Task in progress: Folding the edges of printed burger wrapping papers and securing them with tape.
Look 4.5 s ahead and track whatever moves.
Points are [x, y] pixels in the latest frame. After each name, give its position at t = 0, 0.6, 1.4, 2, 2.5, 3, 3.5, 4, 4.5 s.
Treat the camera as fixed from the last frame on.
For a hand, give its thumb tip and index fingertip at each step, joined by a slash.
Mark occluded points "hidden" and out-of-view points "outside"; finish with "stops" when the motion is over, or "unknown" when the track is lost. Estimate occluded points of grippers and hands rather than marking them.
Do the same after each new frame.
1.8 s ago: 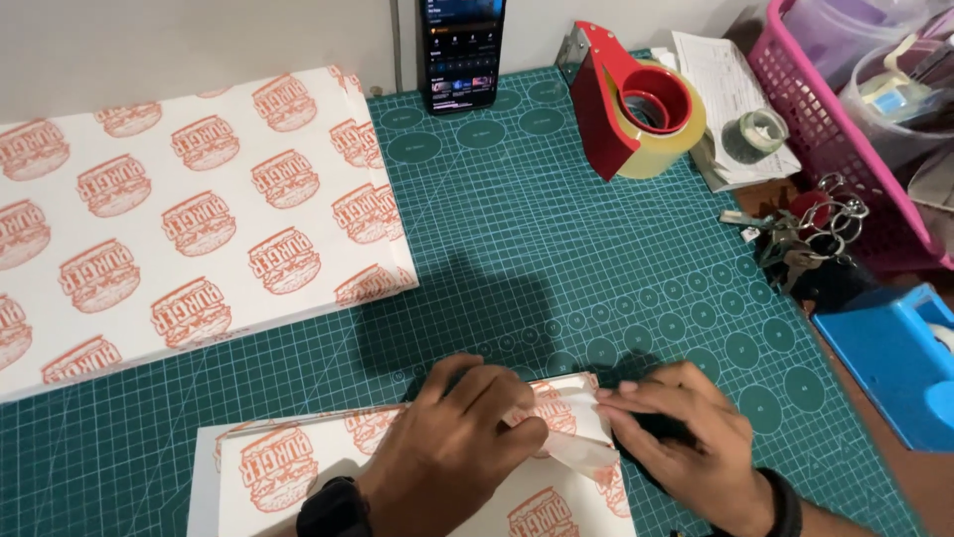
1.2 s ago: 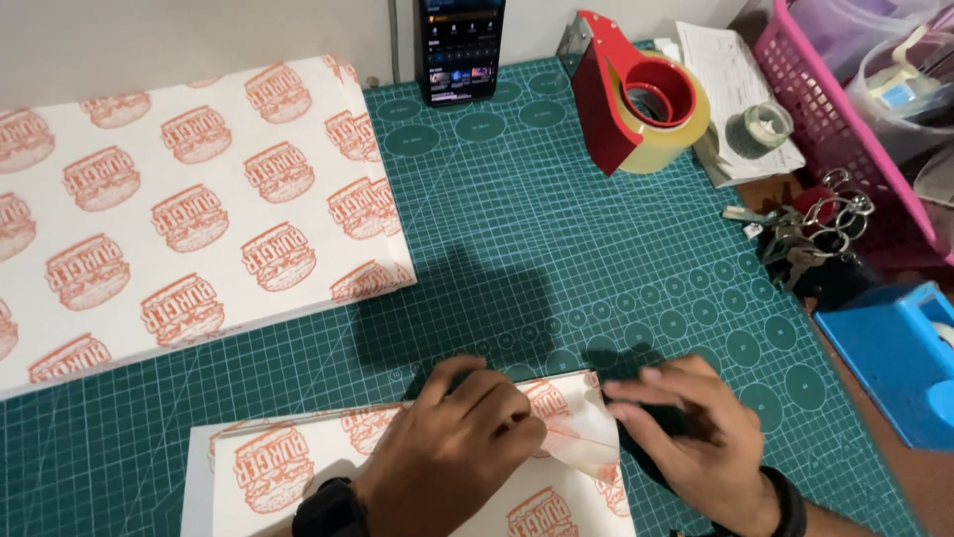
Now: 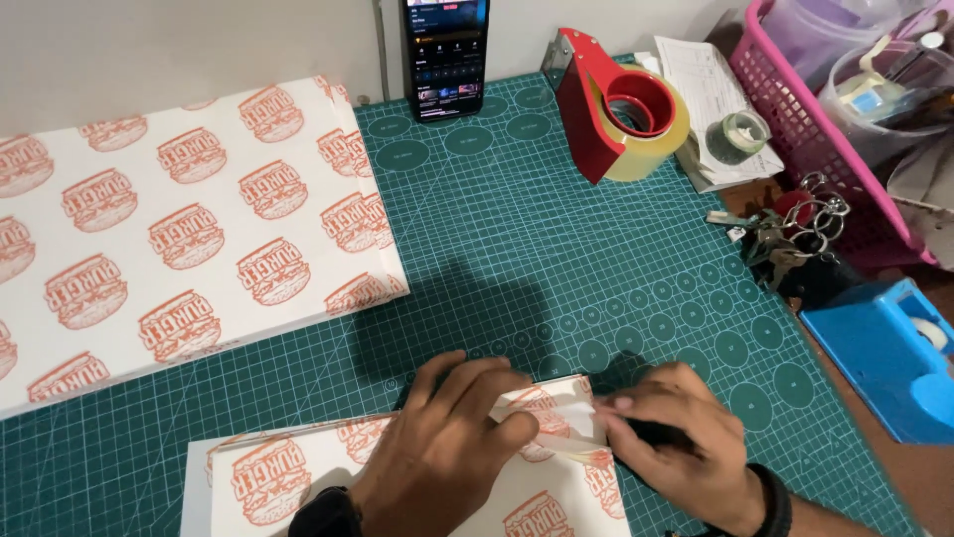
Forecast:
right hand: [597, 419]/[614, 399] [598, 417]/[615, 391] [594, 410]/[605, 382] [593, 408]/[599, 381] [599, 409]/[607, 383] [600, 418]/[614, 401] [590, 417]/[603, 396] [587, 410]/[597, 387] [584, 406]/[593, 384]

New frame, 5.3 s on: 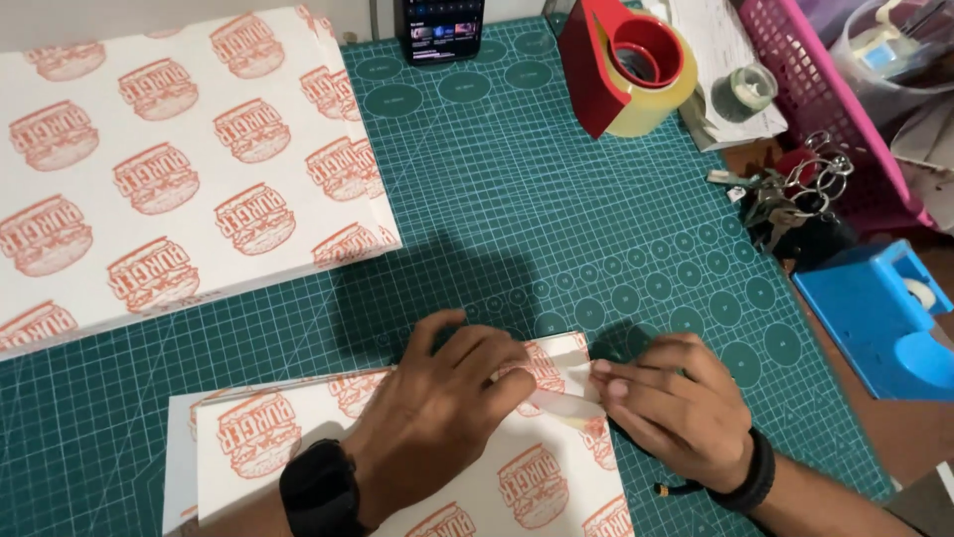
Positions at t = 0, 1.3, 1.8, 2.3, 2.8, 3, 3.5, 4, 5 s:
left hand: [501, 383]/[514, 394] [510, 383]/[514, 397] [507, 379]/[509, 399] [501, 383]/[506, 402] [521, 379]/[522, 385] [509, 384]/[508, 404] [517, 380]/[527, 388] [503, 380]/[519, 395] [513, 383]/[522, 389]
right hand: [599, 389]/[608, 379] [587, 400]/[620, 367] [591, 385]/[579, 370] [598, 384]/[590, 373] [585, 369]/[586, 341] [582, 375]/[585, 349] [582, 371]/[589, 339] [597, 370]/[606, 344] [586, 370]/[601, 351]

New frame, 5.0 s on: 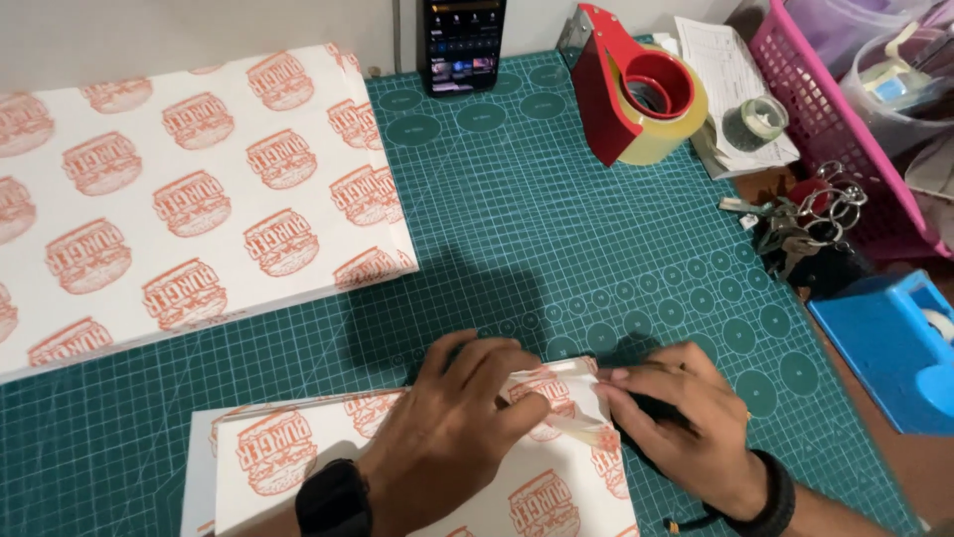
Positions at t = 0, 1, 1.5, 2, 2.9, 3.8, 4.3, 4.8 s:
left hand: [526, 404]/[534, 410] [529, 406]/[527, 417] [529, 405]/[530, 415] [541, 407]/[539, 410] [525, 409]/[533, 413] [522, 399]/[541, 410] [503, 397]/[540, 403] [517, 402]/[530, 413]
right hand: [599, 392]/[613, 374] [601, 416]/[635, 378] [602, 417]/[632, 391] [604, 396]/[623, 361] [598, 402]/[629, 363] [595, 396]/[617, 351] [605, 390]/[625, 354] [612, 386]/[633, 359]

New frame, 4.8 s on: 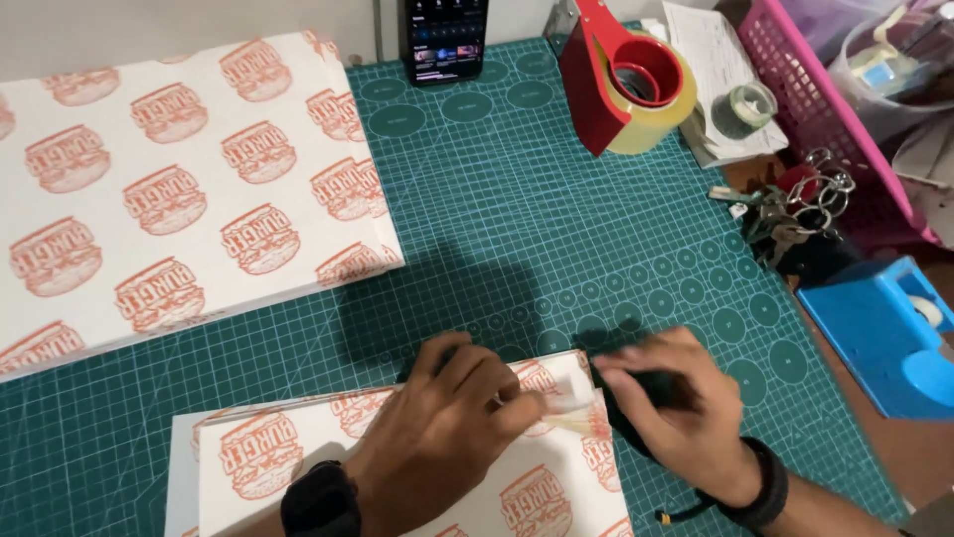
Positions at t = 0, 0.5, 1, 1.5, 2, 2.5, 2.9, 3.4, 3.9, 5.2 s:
stack of burger-print wrapping papers: [410, 465] [412, 463] [410, 465] [410, 467] [410, 464] [409, 463] [406, 465] [398, 468] [391, 473] [412, 456]
left hand: [508, 402]/[521, 412] [507, 399]/[515, 414] [518, 400]/[519, 415] [522, 401]/[520, 415] [518, 401]/[518, 413] [517, 400]/[516, 419] [515, 405]/[516, 423] [514, 402]/[511, 421] [506, 394]/[502, 426] [525, 409]/[545, 408]
right hand: [603, 383]/[623, 356] [605, 386]/[622, 361] [589, 392]/[606, 366] [586, 392]/[599, 365] [582, 392]/[599, 357] [587, 393]/[603, 358] [593, 394]/[595, 390] [589, 402]/[624, 380] [596, 417]/[645, 393] [606, 419]/[625, 415]

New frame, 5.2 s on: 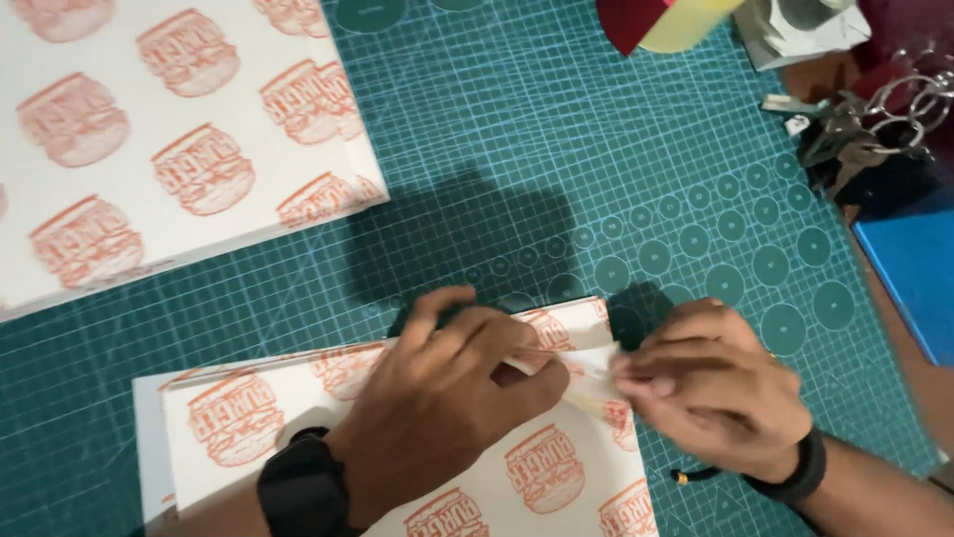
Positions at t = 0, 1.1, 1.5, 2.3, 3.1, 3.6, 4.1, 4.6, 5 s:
left hand: [533, 374]/[557, 372] [531, 375]/[544, 382] [510, 371]/[545, 379] [524, 362]/[546, 374] [535, 370]/[534, 378] [534, 369]/[544, 375] [528, 356]/[532, 366] [521, 358]/[536, 364] [509, 359]/[533, 371]
right hand: [626, 383]/[651, 382] [606, 344]/[616, 321] [634, 360]/[656, 350] [633, 342]/[667, 329] [604, 337]/[625, 315] [604, 344]/[621, 320] [604, 341]/[627, 317] [607, 340]/[632, 319] [622, 345]/[647, 335]

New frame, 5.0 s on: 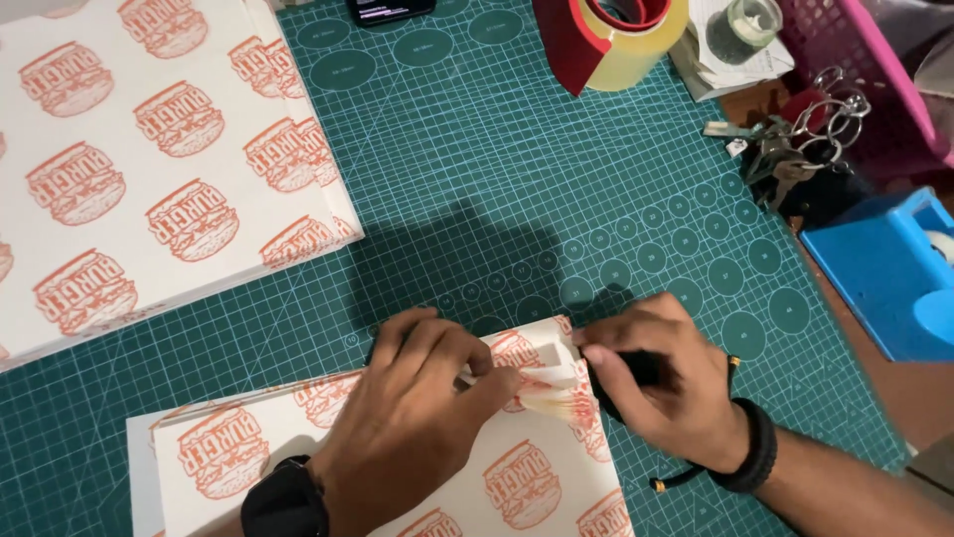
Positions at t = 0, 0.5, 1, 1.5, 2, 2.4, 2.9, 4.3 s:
left hand: [478, 375]/[500, 385] [477, 374]/[503, 392] [489, 376]/[508, 389] [489, 381]/[505, 388] [485, 383]/[506, 391] [493, 389]/[507, 390] [486, 383]/[502, 387] [488, 393]/[509, 390]
right hand: [583, 356]/[602, 345] [596, 364]/[607, 341] [583, 364]/[615, 338] [566, 356]/[587, 329] [569, 353]/[576, 340] [573, 355]/[581, 344] [580, 357]/[597, 337] [600, 440]/[573, 362]

